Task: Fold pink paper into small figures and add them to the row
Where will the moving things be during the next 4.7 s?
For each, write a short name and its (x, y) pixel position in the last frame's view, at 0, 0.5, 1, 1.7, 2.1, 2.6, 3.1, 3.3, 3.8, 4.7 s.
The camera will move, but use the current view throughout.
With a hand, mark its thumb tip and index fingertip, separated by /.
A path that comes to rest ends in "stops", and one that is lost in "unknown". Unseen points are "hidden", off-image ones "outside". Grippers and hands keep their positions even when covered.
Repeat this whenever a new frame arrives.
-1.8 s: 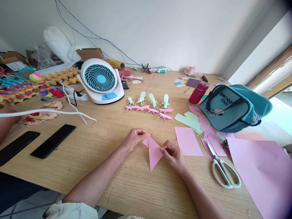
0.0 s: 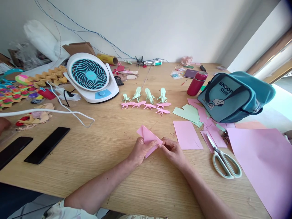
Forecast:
folded pink paper: (150, 139) (151, 139) (158, 133) (155, 135) (155, 136) (156, 135) (154, 134) (154, 134) (153, 134) (154, 136)
left hand: (159, 141)/(158, 143) (159, 140)/(157, 141) (156, 136)/(154, 138) (155, 137)/(150, 142) (155, 137)/(154, 140) (156, 138)/(155, 138) (154, 135)/(154, 135) (154, 135)/(154, 136) (154, 134)/(153, 136) (150, 133)/(152, 132)
right hand: (159, 145)/(160, 151) (161, 142)/(162, 146) (165, 138)/(166, 143) (161, 142)/(163, 148) (162, 142)/(164, 149) (162, 140)/(161, 146) (163, 139)/(161, 139) (163, 138)/(161, 140) (162, 141)/(161, 140) (158, 144)/(159, 137)

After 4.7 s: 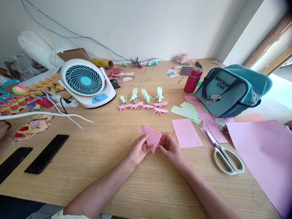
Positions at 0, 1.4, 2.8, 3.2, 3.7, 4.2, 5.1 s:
folded pink paper: (152, 137) (153, 138) (158, 144) (159, 149) stops
left hand: (149, 134)/(151, 133) (155, 138)/(153, 139) (148, 135)/(150, 131) (156, 141)/(159, 141) (158, 142)/(159, 142) (157, 142)/(159, 143) (156, 142)/(157, 144)
right hand: (157, 145)/(157, 138) (161, 140)/(161, 143) (162, 139)/(162, 142) (160, 142)/(158, 142) (160, 142)/(159, 144) (160, 142)/(161, 142) (160, 143)/(160, 144)

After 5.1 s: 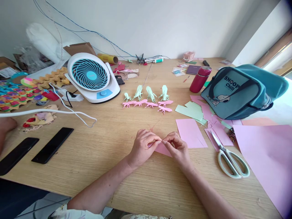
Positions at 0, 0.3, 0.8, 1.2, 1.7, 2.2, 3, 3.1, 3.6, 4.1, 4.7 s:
folded pink paper: (162, 148) (164, 143) (161, 151) (159, 150) (161, 145) (154, 138) (164, 128) (165, 129) (167, 133) (165, 132) (159, 122)
left hand: (160, 140)/(161, 143) (156, 136)/(157, 138) (155, 136)/(159, 133) (160, 132)/(163, 129) (165, 130)/(161, 134) (161, 120)/(155, 125) (162, 122)/(156, 131) (163, 124)/(157, 132) (168, 130)/(157, 134) (168, 132)/(159, 134) (163, 120)/(151, 125)
right hand: (164, 141)/(164, 143) (169, 137)/(170, 139) (162, 142)/(162, 142) (163, 142)/(163, 147) (166, 138)/(166, 144) (164, 140)/(164, 147) (168, 138)/(167, 144) (168, 138)/(166, 142) (170, 136)/(170, 144) (171, 135)/(168, 141) (228, 163)/(230, 158)

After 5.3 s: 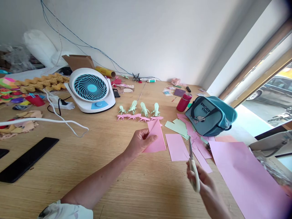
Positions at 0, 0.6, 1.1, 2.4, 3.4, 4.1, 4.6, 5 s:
folded pink paper: (156, 137) (155, 140) (151, 136) (144, 130) (144, 130) (143, 129) (145, 131) (145, 131)
white-handled scissors: (193, 164) (176, 144) (171, 144) (158, 156) stops
left hand: (159, 137)/(147, 141) (162, 143)/(159, 145) (159, 142)/(156, 143) (152, 136)/(151, 138) (150, 137)/(149, 138) (150, 136)/(151, 136) (152, 139)/(152, 138) (152, 139)/(151, 139)
right hand: (190, 172)/(187, 167) (163, 147)/(167, 145) (164, 147)/(161, 149) (155, 160)/(154, 165) stops

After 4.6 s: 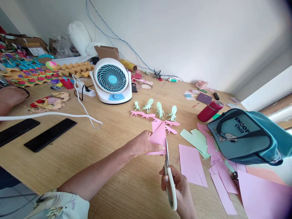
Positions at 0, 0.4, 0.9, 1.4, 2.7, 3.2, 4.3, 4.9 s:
folded pink paper: (158, 138) (158, 138) (156, 141) (157, 145) (157, 151) (157, 150) (156, 154) (157, 158)
left hand: (165, 150)/(165, 147) (165, 149)/(164, 148) (164, 138)/(158, 141) (166, 142)/(158, 145) (166, 144)/(161, 148) (166, 142)/(160, 146) (166, 140)/(158, 146) (168, 144)/(161, 151)
right hand: (163, 175)/(160, 179) (162, 176)/(160, 180) (163, 175)/(160, 181) (162, 175)/(160, 179) (162, 174)/(160, 178) (162, 174)/(160, 179) (162, 174)/(159, 180) (162, 174)/(164, 187)

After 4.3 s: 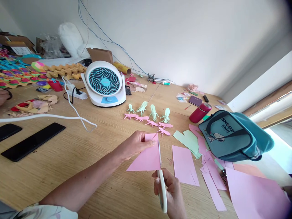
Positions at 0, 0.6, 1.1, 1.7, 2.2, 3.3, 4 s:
folded pink paper: (149, 156) (150, 161) (151, 161) (150, 166) (150, 166) (153, 156) (150, 159)
white-handled scissors: (161, 175) (163, 176) (163, 175) (162, 176) (162, 176) (171, 161) (177, 161)
left hand: (159, 142)/(151, 148) (160, 146)/(154, 153) (161, 145)/(153, 151) (161, 143)/(149, 150) (161, 144)/(148, 151) (159, 139)/(155, 143) (160, 145)/(159, 139)
right hand: (155, 176)/(153, 183) (155, 176)/(158, 189) (155, 176)/(159, 190) (154, 180)/(157, 188) (155, 181)/(157, 189) (172, 166)/(174, 169) unknown

